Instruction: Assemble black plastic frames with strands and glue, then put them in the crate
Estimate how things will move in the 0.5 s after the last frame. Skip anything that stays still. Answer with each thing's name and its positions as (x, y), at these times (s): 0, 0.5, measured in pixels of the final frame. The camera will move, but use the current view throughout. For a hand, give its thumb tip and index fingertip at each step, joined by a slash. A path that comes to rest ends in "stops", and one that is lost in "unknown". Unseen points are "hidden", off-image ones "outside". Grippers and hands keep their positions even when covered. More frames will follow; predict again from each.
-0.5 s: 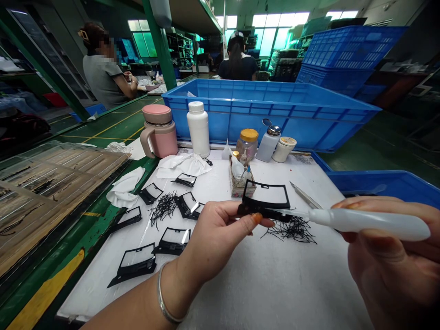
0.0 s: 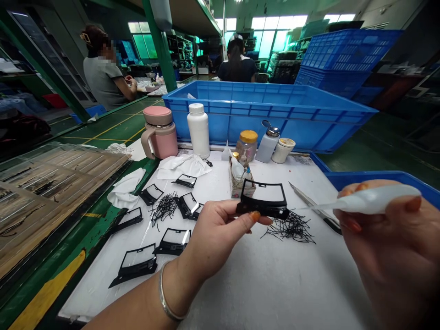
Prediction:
black plastic frame: (263, 199) (231, 173)
white glue squeeze bottle: (371, 200) (296, 183)
left hand: (261, 211)/(270, 219) (233, 187)/(241, 189)
right hand: (395, 190)/(361, 193) (288, 184)/(290, 176)

